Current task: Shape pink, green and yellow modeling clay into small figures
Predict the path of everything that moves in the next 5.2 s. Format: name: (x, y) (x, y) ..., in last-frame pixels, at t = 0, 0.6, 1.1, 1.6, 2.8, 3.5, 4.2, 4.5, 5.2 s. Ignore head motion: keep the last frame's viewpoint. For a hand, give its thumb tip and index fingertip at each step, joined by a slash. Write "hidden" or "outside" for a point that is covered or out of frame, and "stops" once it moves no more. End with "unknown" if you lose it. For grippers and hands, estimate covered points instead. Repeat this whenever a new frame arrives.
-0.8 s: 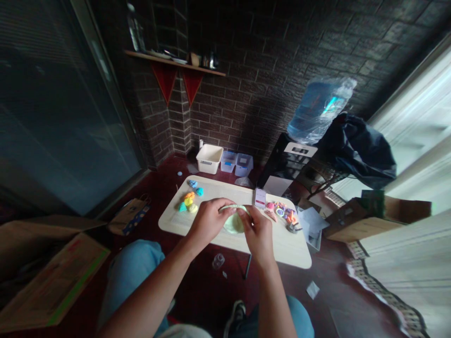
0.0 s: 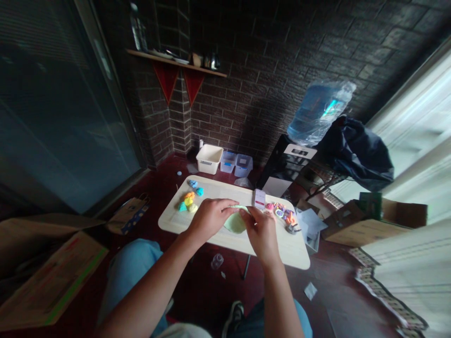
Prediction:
pale green clay disc: (235, 221) (235, 222) (236, 223) (234, 223) (235, 227) (233, 218) (232, 222) (231, 212) (232, 218)
left hand: (237, 207)/(241, 205) (237, 209)/(240, 205) (236, 212)/(242, 203) (233, 211)/(238, 207) (238, 211)/(240, 211) (230, 211)/(233, 207) (233, 210)/(232, 215) (229, 206)/(230, 207) (231, 210)/(235, 206)
right hand: (242, 210)/(240, 219) (241, 208)/(237, 209) (241, 212)/(239, 218) (239, 212)/(237, 213) (244, 212)/(238, 210) (236, 211)/(235, 213) (237, 209)/(234, 215) (233, 211)/(235, 207) (237, 210)/(236, 218)

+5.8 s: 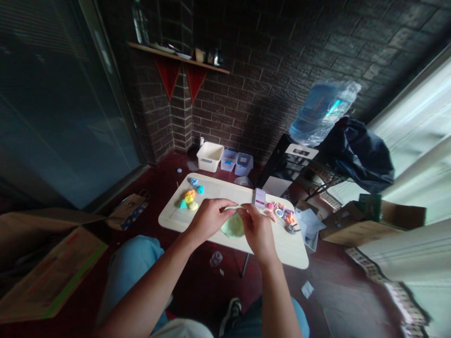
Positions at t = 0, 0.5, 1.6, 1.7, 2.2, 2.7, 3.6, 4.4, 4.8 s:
pale green clay disc: (234, 223) (234, 222) (235, 223) (235, 223) (235, 223) (236, 214) (238, 213) (240, 216) (247, 220)
left hand: (234, 210)/(239, 207) (236, 208)/(239, 204) (237, 209)/(238, 210) (236, 209)/(238, 210) (236, 209)/(237, 210) (236, 209)/(238, 199) (236, 208)/(238, 203) (241, 208)/(240, 211) (245, 211)/(247, 208)
right hand: (241, 210)/(236, 211) (239, 211)/(241, 223) (240, 214)/(241, 225) (240, 213)/(241, 224) (243, 210)/(240, 221) (244, 210)/(245, 223) (240, 210)/(241, 218) (245, 211)/(245, 224) (252, 209)/(250, 216)

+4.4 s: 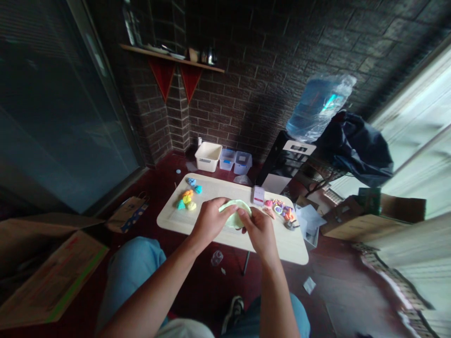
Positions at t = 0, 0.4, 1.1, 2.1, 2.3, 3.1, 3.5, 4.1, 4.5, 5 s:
pale green clay disc: (235, 213) (242, 217) (234, 215) (225, 231) (232, 216) (212, 211) (220, 216) (217, 212) (217, 224) (226, 226)
left hand: (236, 205)/(235, 208) (240, 208)/(243, 206) (235, 201)/(238, 198) (232, 211)/(236, 208) (212, 200)/(226, 195) (202, 192)/(217, 194) (196, 194)/(217, 199) (212, 226)/(208, 201) (215, 235)/(205, 204) (222, 216)/(224, 206)
right hand: (239, 208)/(240, 221) (247, 206)/(246, 213) (240, 203)/(240, 205) (233, 216)/(233, 225) (240, 210)/(241, 210) (218, 228)/(220, 213) (226, 221)/(226, 221) (234, 216)/(229, 217) (223, 218)/(230, 234) (229, 215)/(228, 213)

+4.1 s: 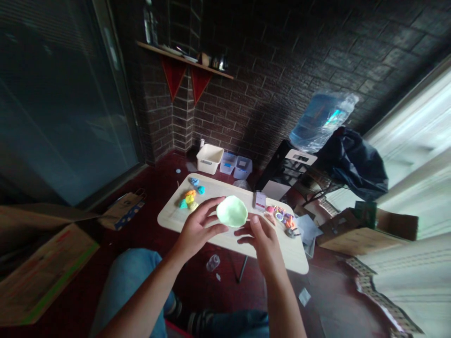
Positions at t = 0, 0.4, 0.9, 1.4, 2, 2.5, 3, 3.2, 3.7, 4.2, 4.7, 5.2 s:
pale green clay disc: (232, 212) (231, 224) (239, 227) (238, 232) (240, 228) (235, 234) (233, 231) (233, 236) (235, 239) (243, 227) (242, 235) (242, 221)
left hand: (228, 226)/(224, 200) (232, 235)/(223, 202) (236, 217)/(238, 207) (237, 218)/(241, 212) (236, 213)/(241, 210) (234, 220)/(239, 216) (231, 221)/(234, 209) (237, 221)/(241, 215) (238, 221)/(244, 219) (238, 222)/(241, 209) (232, 221)/(238, 223) (239, 217)/(240, 211)
right hand: (251, 217)/(243, 218) (237, 219)/(243, 235) (243, 216)/(240, 214) (243, 220)/(238, 218) (242, 220)/(241, 214) (240, 223)/(235, 222) (242, 223)/(239, 227) (242, 223)/(237, 225) (244, 224)/(237, 222) (249, 225)/(244, 224) (262, 238)/(256, 227) (249, 218)/(245, 220)

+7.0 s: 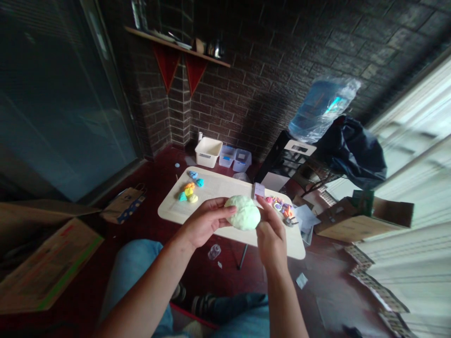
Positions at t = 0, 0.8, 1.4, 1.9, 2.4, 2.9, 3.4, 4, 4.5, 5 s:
pale green clay disc: (242, 213) (234, 216) (235, 215) (237, 215) (238, 226) (241, 210) (238, 212) (234, 222) (233, 222) (231, 227)
left hand: (238, 208)/(240, 205) (238, 214)/(236, 210) (236, 212)/(236, 206) (233, 215)/(237, 206) (225, 217)/(234, 217) (237, 210)/(236, 206) (237, 208)/(239, 202) (235, 210)/(240, 208) (234, 214)/(239, 206) (232, 214)/(239, 210)
right hand: (257, 219)/(256, 200) (240, 216)/(239, 211) (238, 215)/(240, 211) (243, 219)/(245, 210) (251, 238)/(244, 238) (243, 217)/(242, 211) (241, 206)/(241, 217) (240, 213)/(238, 211) (243, 214)/(242, 212) (238, 219)/(236, 209)

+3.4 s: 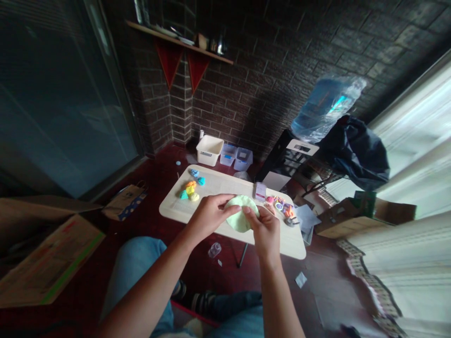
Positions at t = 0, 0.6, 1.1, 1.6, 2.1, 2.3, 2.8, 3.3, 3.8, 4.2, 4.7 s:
pale green clay disc: (240, 212) (236, 222) (236, 222) (233, 227) (233, 227) (236, 219) (237, 227) (240, 236) (236, 220) (235, 216) (239, 219)
left hand: (240, 208)/(241, 202) (237, 210)/(243, 208) (237, 214)/(241, 206) (235, 214)/(242, 210) (233, 217)/(239, 213) (234, 219)/(240, 207) (225, 219)/(233, 223) (228, 224)/(238, 230) (233, 214)/(235, 213) (233, 218)/(232, 219) (231, 218)/(231, 217)
right hand: (244, 206)/(243, 217) (243, 213)/(240, 211) (246, 214)/(244, 212) (241, 219)/(238, 209) (238, 219)/(234, 218) (246, 222)/(240, 215) (256, 228)/(251, 223) (253, 239)/(247, 227) (242, 221)/(240, 217) (239, 214)/(239, 225) (241, 220)/(238, 219)

